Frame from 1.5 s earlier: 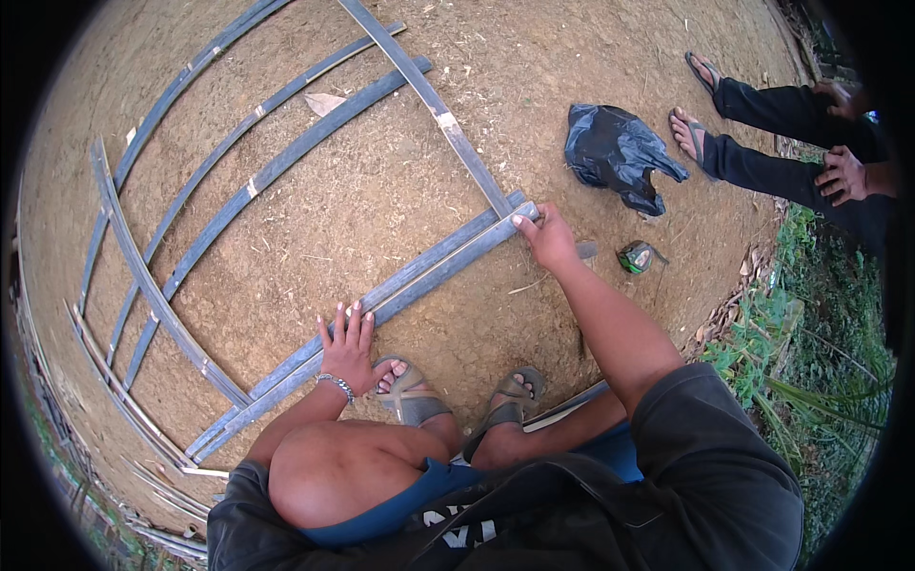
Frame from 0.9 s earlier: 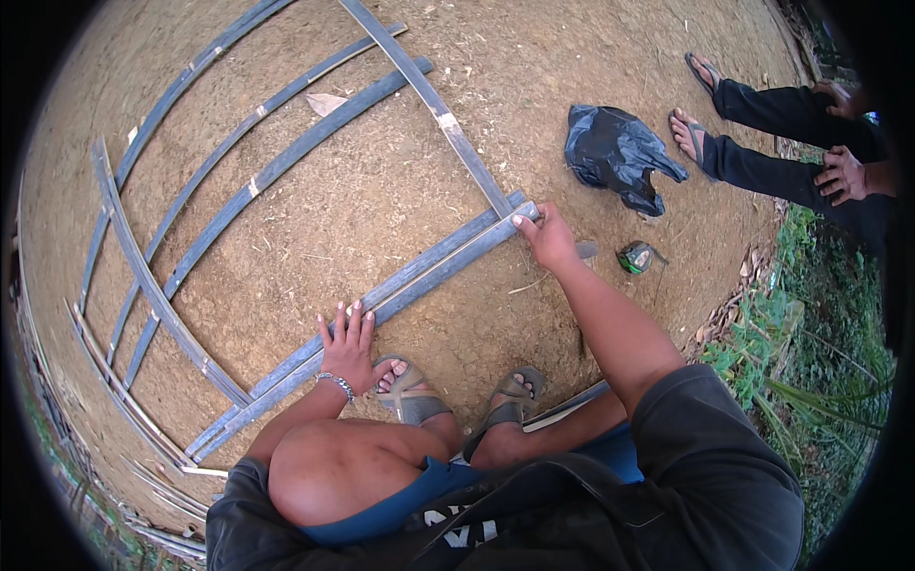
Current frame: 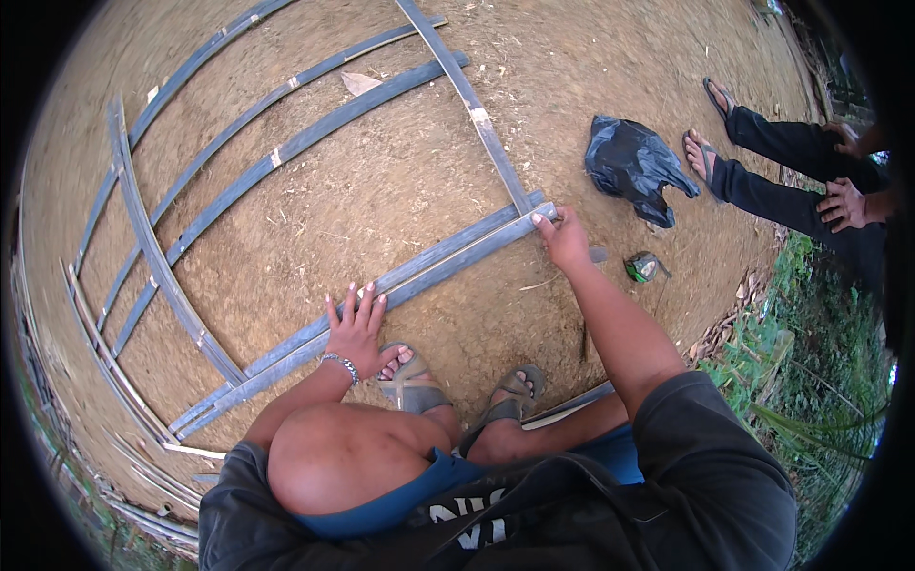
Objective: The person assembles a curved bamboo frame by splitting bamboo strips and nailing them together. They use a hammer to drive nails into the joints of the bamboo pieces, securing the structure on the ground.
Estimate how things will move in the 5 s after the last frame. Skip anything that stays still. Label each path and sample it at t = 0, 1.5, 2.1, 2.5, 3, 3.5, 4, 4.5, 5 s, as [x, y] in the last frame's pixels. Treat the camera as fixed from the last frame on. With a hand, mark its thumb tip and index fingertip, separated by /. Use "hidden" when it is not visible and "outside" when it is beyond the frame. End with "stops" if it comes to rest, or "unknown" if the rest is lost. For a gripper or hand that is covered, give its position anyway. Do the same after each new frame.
long bamboo strip, dark with pale inner side: [396, 295] [392, 284] [389, 255] [390, 255] [411, 273] [424, 291] [492, 339] [470, 353] [470, 353]
long bamboo strip, dark with pale inner side: hidden hidden hidden hidden hidden hidden [387, 296] [372, 307] [370, 306]
long dark bamboo strip: [380, 284] [380, 284] [380, 284] [380, 284] [380, 284] [380, 284] [380, 284] [361, 292] [359, 291]
right hand: [533, 218]/[549, 217] [517, 171]/[535, 150] [510, 179]/[529, 153] [509, 180]/[528, 154] [508, 172]/[531, 147] [569, 242]/[593, 223] [585, 254]/[602, 237] [519, 223]/[535, 201] [521, 225]/[531, 205]

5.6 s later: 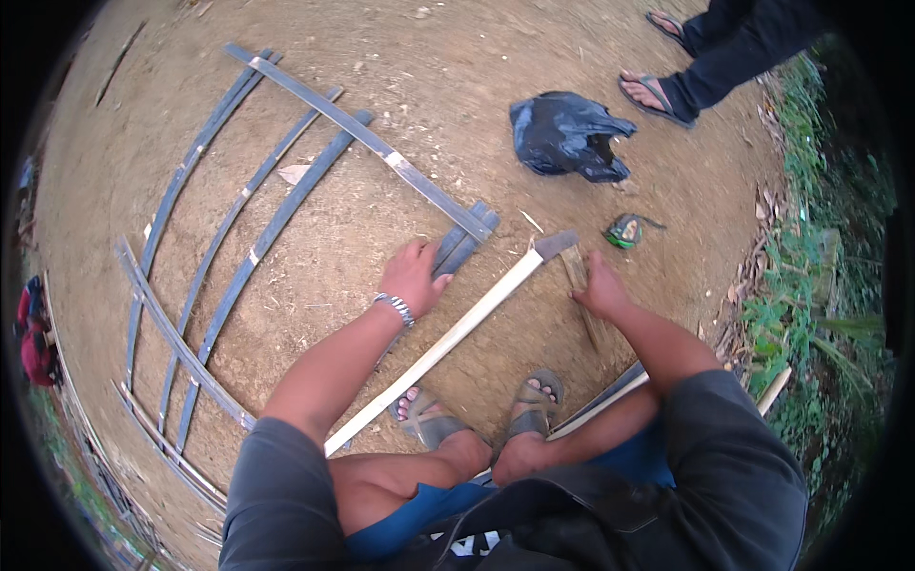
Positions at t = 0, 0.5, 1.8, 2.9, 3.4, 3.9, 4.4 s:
wooden-handled hammer: [578, 278] [583, 280] [550, 244] [633, 279] [534, 255] [539, 267] [551, 264]
short bamboo crosspiece: [366, 137] [360, 128] [341, 122] [385, 108] [380, 104] [390, 101] [388, 76]
long bamboo strip, dark with pale inner side: [452, 263] [456, 271] [438, 278] [451, 292] [447, 291] [447, 286] [432, 272]
long dark bamboo strip: [446, 247] [457, 247] [432, 257] [355, 340] stops
left hand: [447, 277]/[435, 243] [447, 171]/[411, 177] [386, 164]/[400, 177] [422, 145]/[439, 157] [414, 151]/[424, 160] [423, 146]/[431, 156] [421, 123]/[431, 138]
right hand: [573, 294]/[591, 257] [579, 295]/[596, 259] [549, 280]/[557, 252] [565, 285]/[572, 259] [547, 290]/[551, 267] [549, 291]/[552, 268] [553, 312]/[561, 288]

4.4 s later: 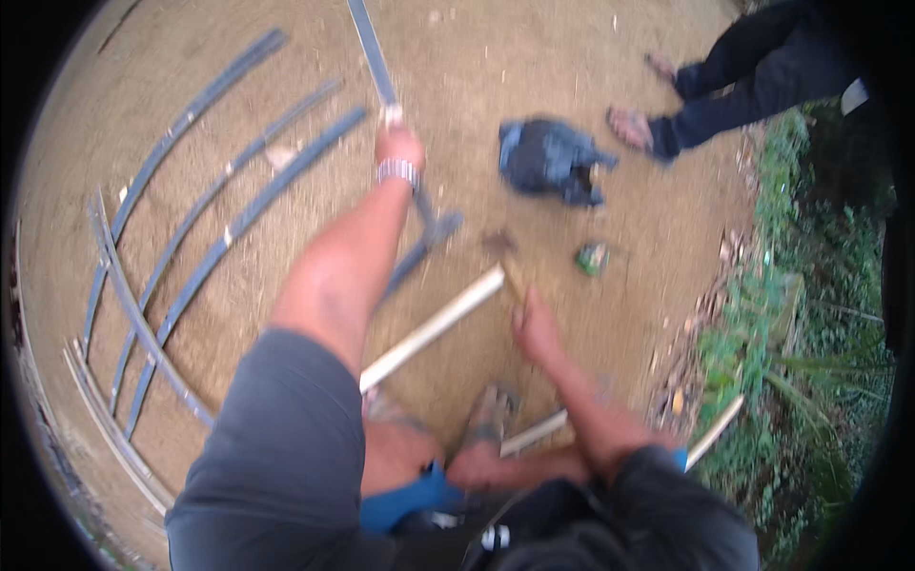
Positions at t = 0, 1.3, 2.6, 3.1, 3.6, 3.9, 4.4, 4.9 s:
wooden-handled hammer: [513, 276] [509, 273] [547, 262] [544, 277] [535, 279] [522, 279] [529, 289] [529, 289]
short bamboo crosspiece: [380, 74] [352, 120] [325, 141] [330, 115] [302, 141] [294, 151] stops
long bamboo strip, dark with pale inner side: [397, 274] [371, 351] [366, 354] [379, 345] [370, 353] stops
left hand: [402, 125]/[409, 141] [417, 205]/[414, 201] [412, 235]/[410, 234] [424, 181]/[421, 181] [396, 211]/[389, 203] [385, 237]/[387, 223] [397, 255]/[371, 223] [399, 256]/[372, 225]
right hand: [512, 322]/[521, 300] [514, 305]/[521, 273] [546, 298]/[554, 277] [546, 311]/[552, 283] [548, 322]/[556, 289] [511, 301]/[525, 267] [433, 286]/[438, 266] [439, 274]/[437, 266]

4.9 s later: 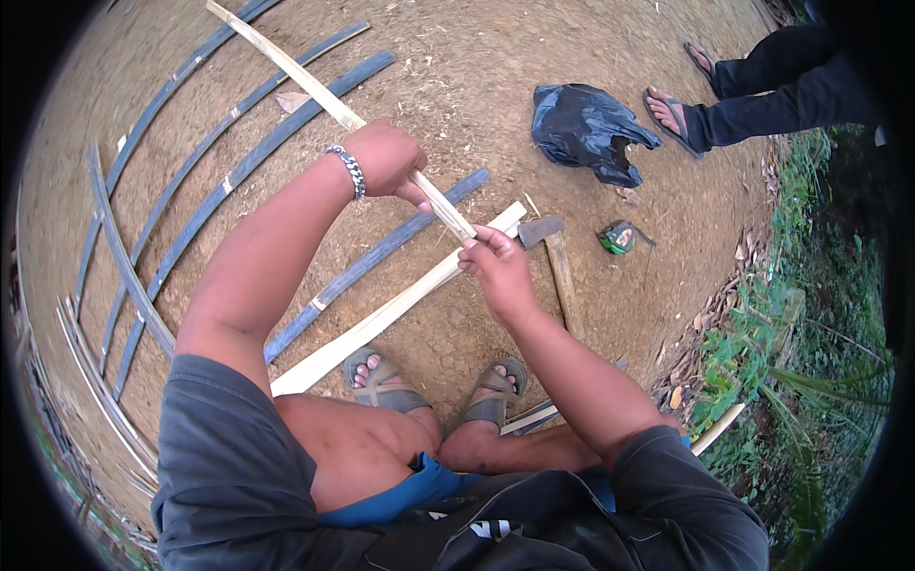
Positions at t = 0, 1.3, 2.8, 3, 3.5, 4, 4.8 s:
wooden-handled hammer: [559, 270] [559, 270] [559, 270] [561, 267] [532, 254] [437, 201] [472, 182]
short bamboo crosspiece: [317, 91] [260, 240] [169, 235] [173, 245] [168, 240] [170, 250] [170, 249]
left hand: [423, 214]/[396, 178] [417, 249]/[386, 233] [118, 243]/[154, 226] [123, 250]/[160, 231] [112, 265]/[160, 222] [125, 251]/[163, 236] [127, 249]/[165, 237]
right hand: [465, 238]/[463, 230] [448, 243]/[449, 228] [535, 283]/[554, 250] [568, 309]/[583, 285] [537, 306]/[542, 289] [484, 228]/[480, 225] [495, 233]/[492, 222]

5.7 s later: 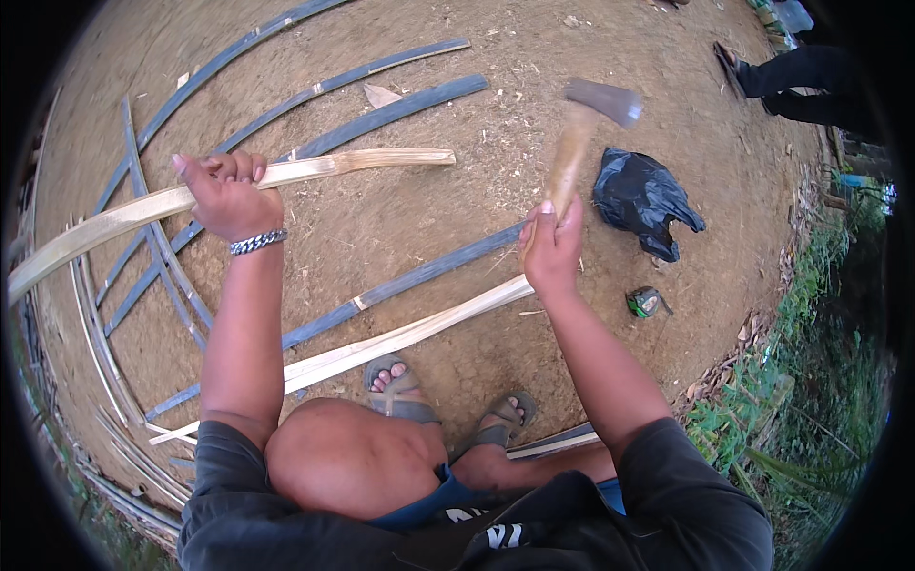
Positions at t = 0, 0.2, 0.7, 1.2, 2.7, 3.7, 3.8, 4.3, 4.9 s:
wooden-handled hammer: [570, 157] [496, 191] [509, 187] [532, 162] [571, 225] [562, 299] stops
short bamboo crosspiece: [222, 186] [229, 179] [231, 168] [226, 163] [203, 94] [307, 54] [327, 46] [300, 72] [296, 106]
left hand: [172, 157]/[213, 163] [179, 146]/[218, 160] [182, 127]/[216, 146] [183, 120]/[216, 144] [148, 89]/[196, 66] [331, 48]/[342, 52] [343, 44]/[351, 48] [395, 164]/[368, 119] [465, 227]/[450, 218]
right hand: [530, 211]/[540, 196] [504, 229]/[511, 216] [510, 228]/[516, 219] [523, 211]/[528, 198] [561, 283]/[580, 245] [597, 268]/[598, 265] [589, 263]/[592, 262] [492, 220]/[495, 225] [496, 238]/[484, 254]

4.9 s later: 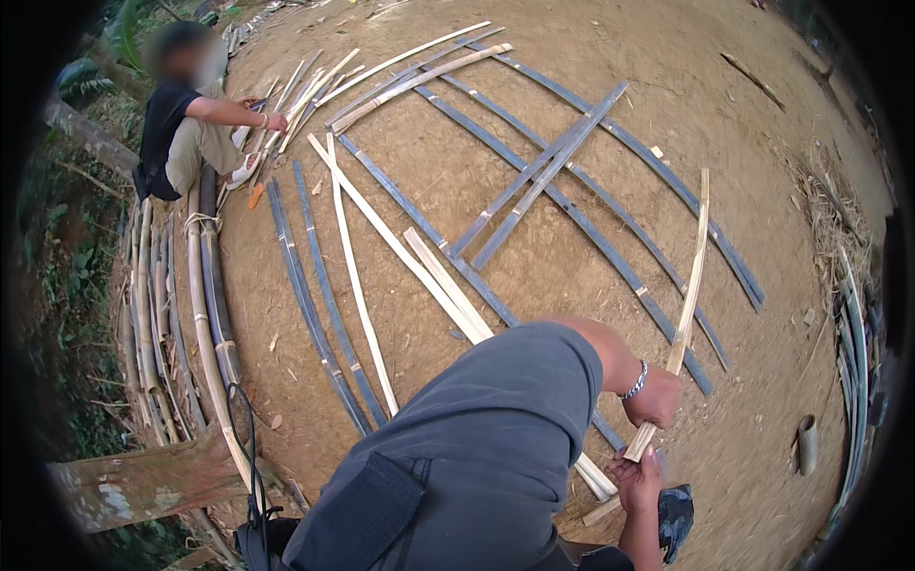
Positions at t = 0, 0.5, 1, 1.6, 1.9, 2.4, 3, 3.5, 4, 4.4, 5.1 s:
short bamboo crosspiece: [692, 297] [687, 290] [679, 297] [674, 300] [678, 302] [692, 301] [691, 301] [698, 302] [713, 304] [717, 314] [718, 332]
left hand: [642, 425]/[647, 415] [643, 417]/[640, 402] [630, 408]/[630, 400] [616, 409]/[618, 397] [617, 413]/[622, 401] [651, 418]/[654, 403] [632, 422]/[657, 414] [633, 454]/[653, 447] [663, 444]/[684, 428] [648, 436]/[669, 421] [651, 436]/[670, 413]
right hand: [651, 446]/[635, 444] [637, 428]/[624, 439] [624, 421]/[612, 439] [607, 420]/[593, 433] [614, 424]/[598, 428] [632, 443]/[640, 435] [628, 444]/[637, 439] [646, 444]/[651, 442] [667, 443]/[670, 440] [664, 445]/[668, 438] [668, 439]/[671, 424]

